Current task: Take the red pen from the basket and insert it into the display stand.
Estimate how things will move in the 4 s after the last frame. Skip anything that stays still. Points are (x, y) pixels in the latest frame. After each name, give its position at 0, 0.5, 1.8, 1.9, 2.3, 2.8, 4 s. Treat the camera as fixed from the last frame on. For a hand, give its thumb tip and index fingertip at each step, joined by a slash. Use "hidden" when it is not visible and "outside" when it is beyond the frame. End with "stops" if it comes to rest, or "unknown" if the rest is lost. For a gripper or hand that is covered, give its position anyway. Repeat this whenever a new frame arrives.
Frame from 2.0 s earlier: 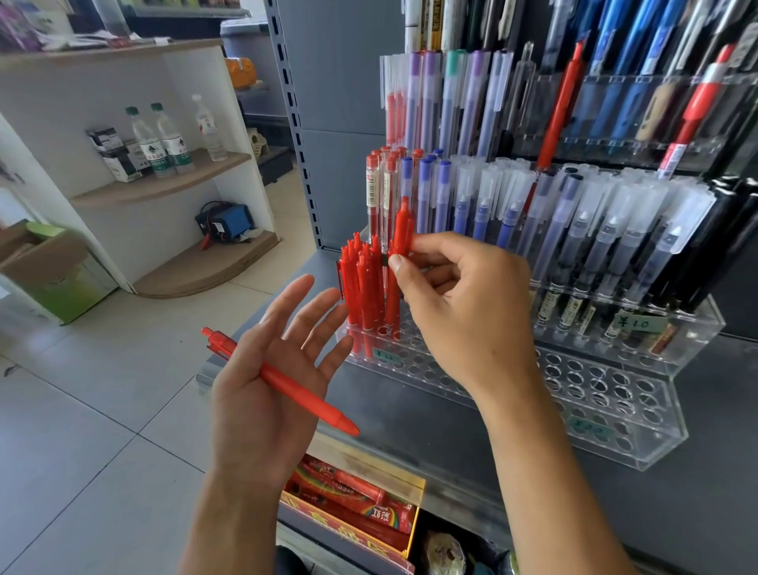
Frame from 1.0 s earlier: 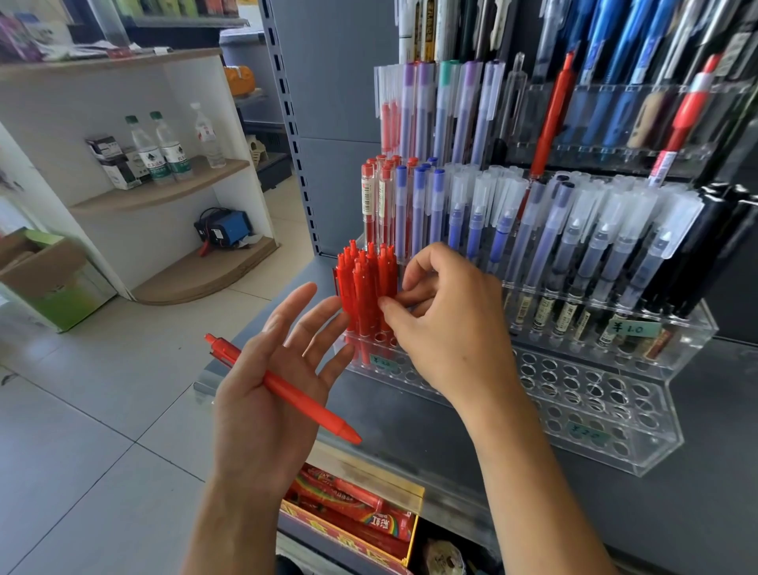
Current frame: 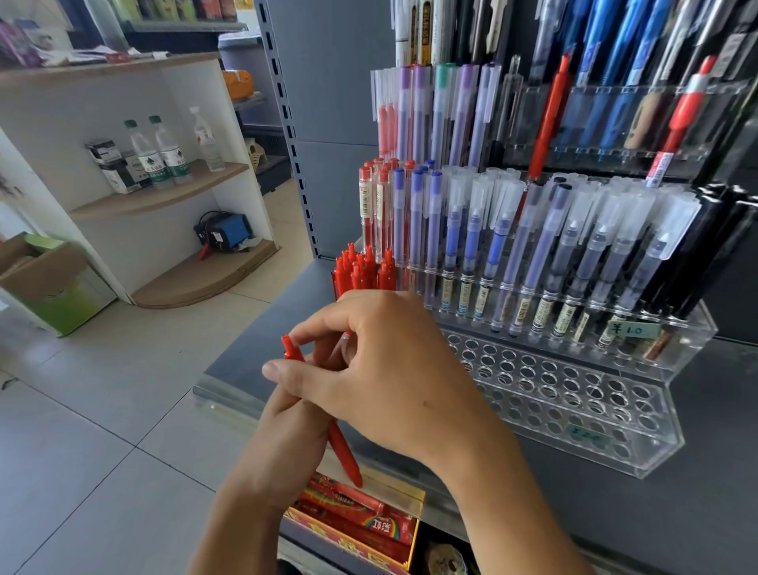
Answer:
solid red pen: (308, 387) (332, 381) (382, 306) (382, 304) (382, 304) (382, 304) hidden
right hand: (259, 357)/(281, 317) (316, 333)/(301, 304) (371, 295)/(381, 247) (372, 312)/(388, 241) (380, 376)/(387, 323) outside outside

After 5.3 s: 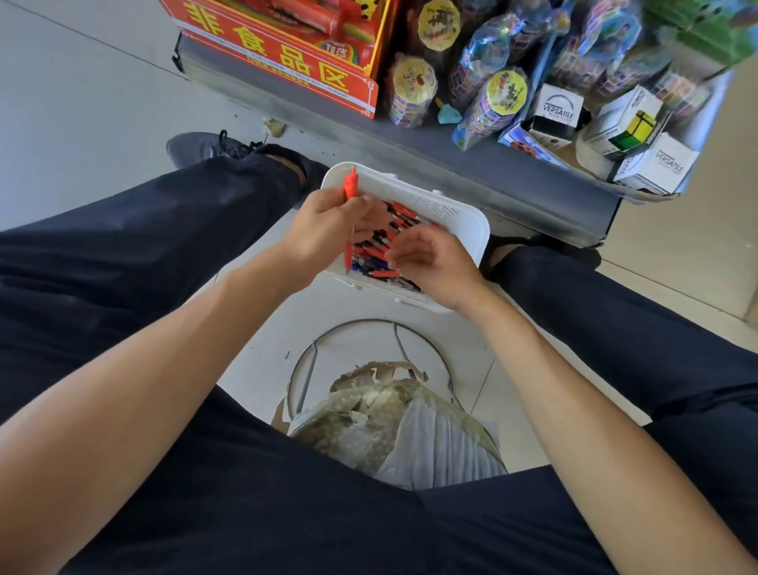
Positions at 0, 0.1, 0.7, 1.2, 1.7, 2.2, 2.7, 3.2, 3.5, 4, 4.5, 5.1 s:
bunch of red grip pens: (351, 218) (336, 216) (326, 227) (321, 228) (328, 225) (318, 222) (323, 229) (337, 224) (332, 224) (331, 233) (324, 226) (323, 222)
red grip pen with clear barrel: hidden hidden hidden (400, 230) (328, 225) hidden hidden hidden hidden hidden hidden hidden
red grip pen with clear barrel: hidden hidden hidden hidden hidden hidden (401, 221) (368, 242) (335, 233) hidden hidden hidden
red grip pen with clear barrel: hidden hidden hidden hidden hidden hidden hidden hidden (398, 274) (398, 277) (393, 222) hidden
left hand: (363, 201)/(379, 216) (347, 192)/(364, 206) (349, 195)/(341, 219) (374, 210)/(349, 229) (344, 177)/(347, 217) (353, 172)/(337, 215) (382, 206)/(353, 232) (393, 211)/(372, 228) (354, 199)/(352, 217) (367, 200)/(362, 221) (385, 207)/(349, 220) (343, 195)/(344, 213)
right hand: (397, 267)/(393, 250) (433, 251)/(420, 244) (418, 259)/(414, 249) (394, 238)/(399, 234) (399, 234)/(398, 225) (413, 276)/(412, 270) (400, 245)/(399, 233) (372, 274)/(362, 261) (417, 264)/(406, 261) (408, 275)/(406, 270) (388, 228)/(389, 227) (378, 226)/(379, 223)

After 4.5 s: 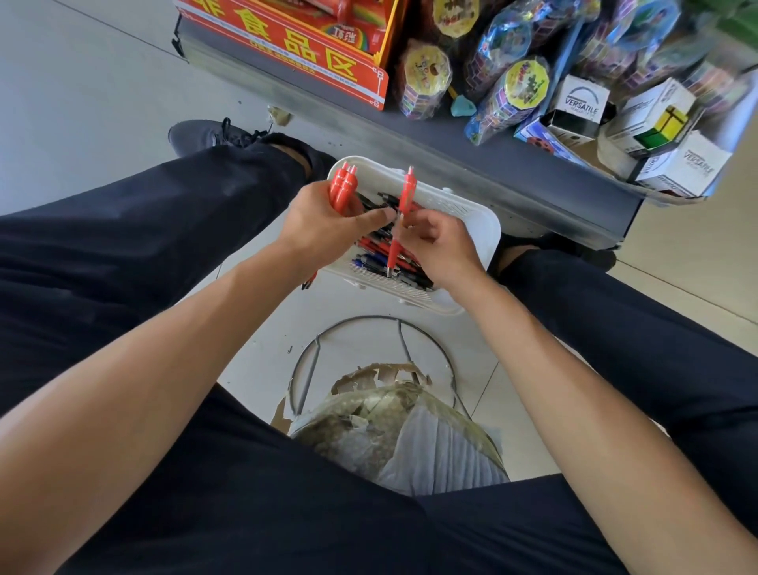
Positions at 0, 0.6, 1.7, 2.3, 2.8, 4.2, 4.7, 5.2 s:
white plastic basket of pens: (407, 235) (407, 235) (413, 233) (406, 247) (409, 251) (389, 282) stops
bunch of red grip pens: (328, 225) (327, 221) (320, 236) (327, 240) (333, 240) (342, 219) stops
red grip pen with clear barrel: hidden hidden hidden (412, 245) (393, 239) (356, 235) hidden hidden
left hand: (392, 208)/(354, 220) (349, 193)/(350, 211) (354, 203)/(350, 218) (362, 208)/(359, 217) (368, 219)/(360, 225) (363, 197)/(354, 209) (364, 195)/(353, 206) (368, 196)/(359, 203)
right hand: (395, 227)/(396, 226) (384, 225)/(386, 222) (383, 253)/(385, 250) (409, 266)/(404, 265) (401, 266)/(403, 263) (399, 286)/(395, 278) (413, 276)/(401, 266) (405, 280)/(401, 264)

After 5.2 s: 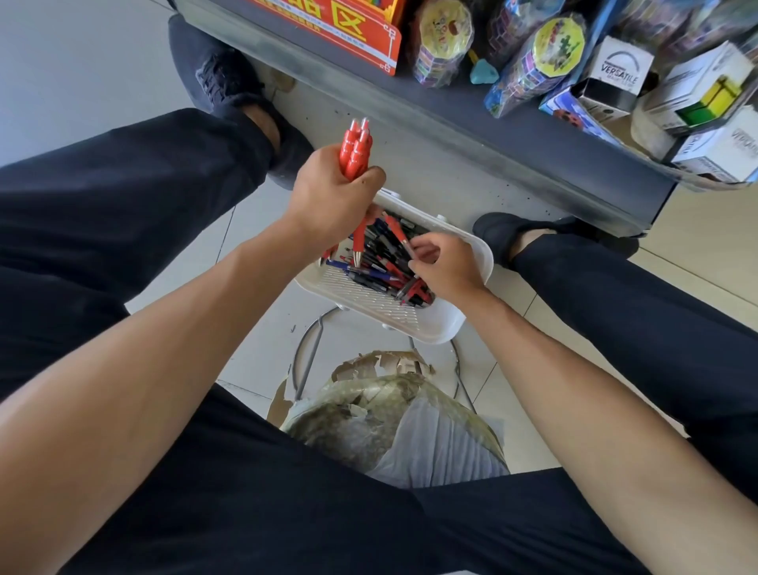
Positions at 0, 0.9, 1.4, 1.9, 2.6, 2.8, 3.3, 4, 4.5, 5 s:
bunch of red grip pens: (348, 193) (352, 198) (364, 192) (395, 185) outside outside outside hidden hidden hidden
left hand: (375, 173)/(364, 182) (390, 183)/(368, 194) (401, 156)/(390, 157) (472, 156)/(457, 145) outside outside unknown
right hand: (413, 264)/(409, 246) (378, 232)/(381, 199) (423, 239)/(445, 172) (474, 250)/(527, 140) unknown

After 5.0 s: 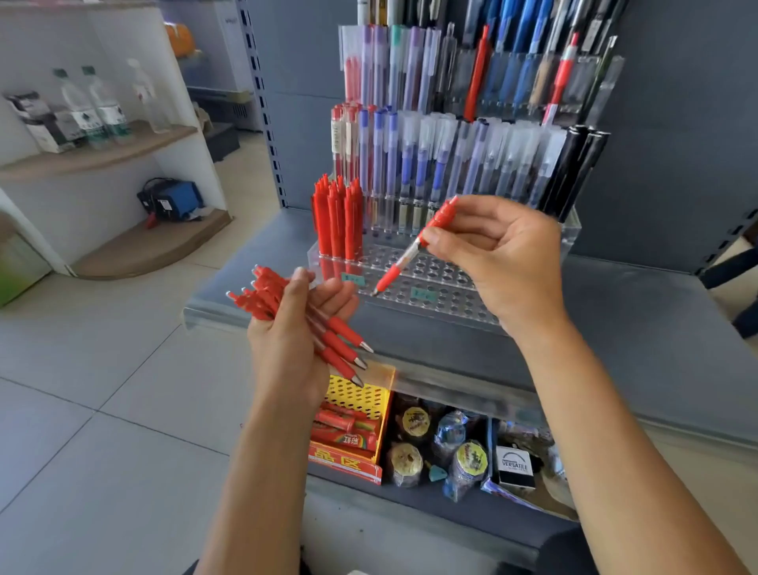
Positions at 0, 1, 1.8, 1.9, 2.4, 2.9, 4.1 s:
bunch of red grip pens: (302, 322) (318, 335) (336, 349) (339, 353) (356, 346) (360, 341) (337, 337)
red grip pen with clear barrel: (415, 247) (370, 208) (371, 218) (371, 218) (371, 218) (371, 218) hidden
red grip pen with clear barrel: hidden hidden (349, 345) (353, 348) (377, 313) (387, 273) (369, 220)
left hand: (307, 270)/(326, 279) (330, 277)/(341, 284) (367, 304)/(375, 306) (376, 313)/(389, 313) (390, 296)/(405, 309) (392, 287)/(413, 303) (367, 282)/(345, 311)
right hand: (425, 237)/(442, 208) (363, 189)/(368, 166) (345, 279)/(350, 299) (348, 289)/(355, 312) (377, 259)/(377, 273) (390, 243)/(387, 238) (361, 207)/(366, 184)

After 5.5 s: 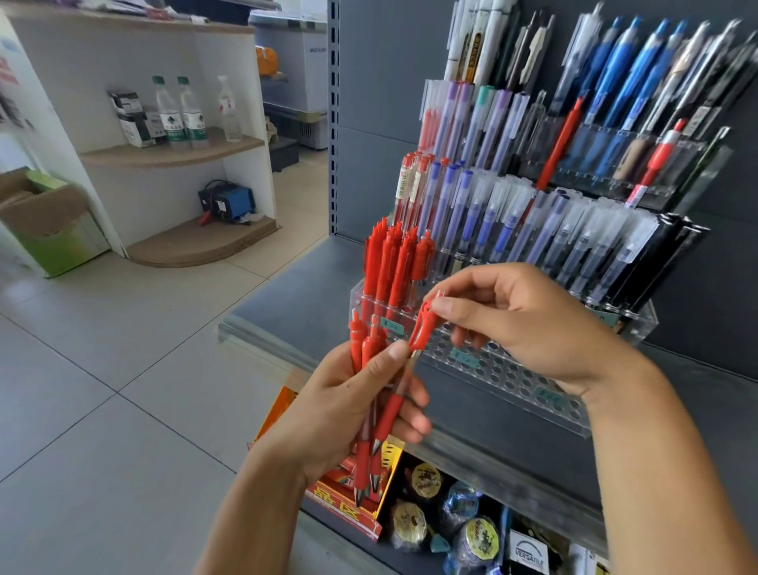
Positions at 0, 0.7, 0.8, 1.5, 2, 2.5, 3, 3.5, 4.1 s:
bunch of red grip pens: (366, 405) (367, 396) (367, 395) (364, 396) (361, 394) (362, 395) (362, 395) (364, 396) (384, 412)
red grip pen with clear barrel: (406, 372) (420, 320) (424, 312) (446, 248) (435, 261) (424, 266) (414, 282) (411, 291) (415, 293)
left hand: (406, 350)/(415, 378) (399, 337)/(415, 344) (400, 338)/(416, 342) (392, 331)/(401, 339) (390, 329)/(397, 332) (390, 329)/(395, 336) (388, 330)/(395, 338) (386, 331)/(395, 346) (417, 361)/(447, 361)
right hand: (432, 307)/(424, 309) (442, 294)/(437, 273) (450, 284)/(442, 261) (462, 231)/(472, 201) (445, 238)/(457, 207) (433, 239)/(443, 207) (413, 256)/(421, 226) (406, 277)/(425, 252) (396, 346)/(404, 347)

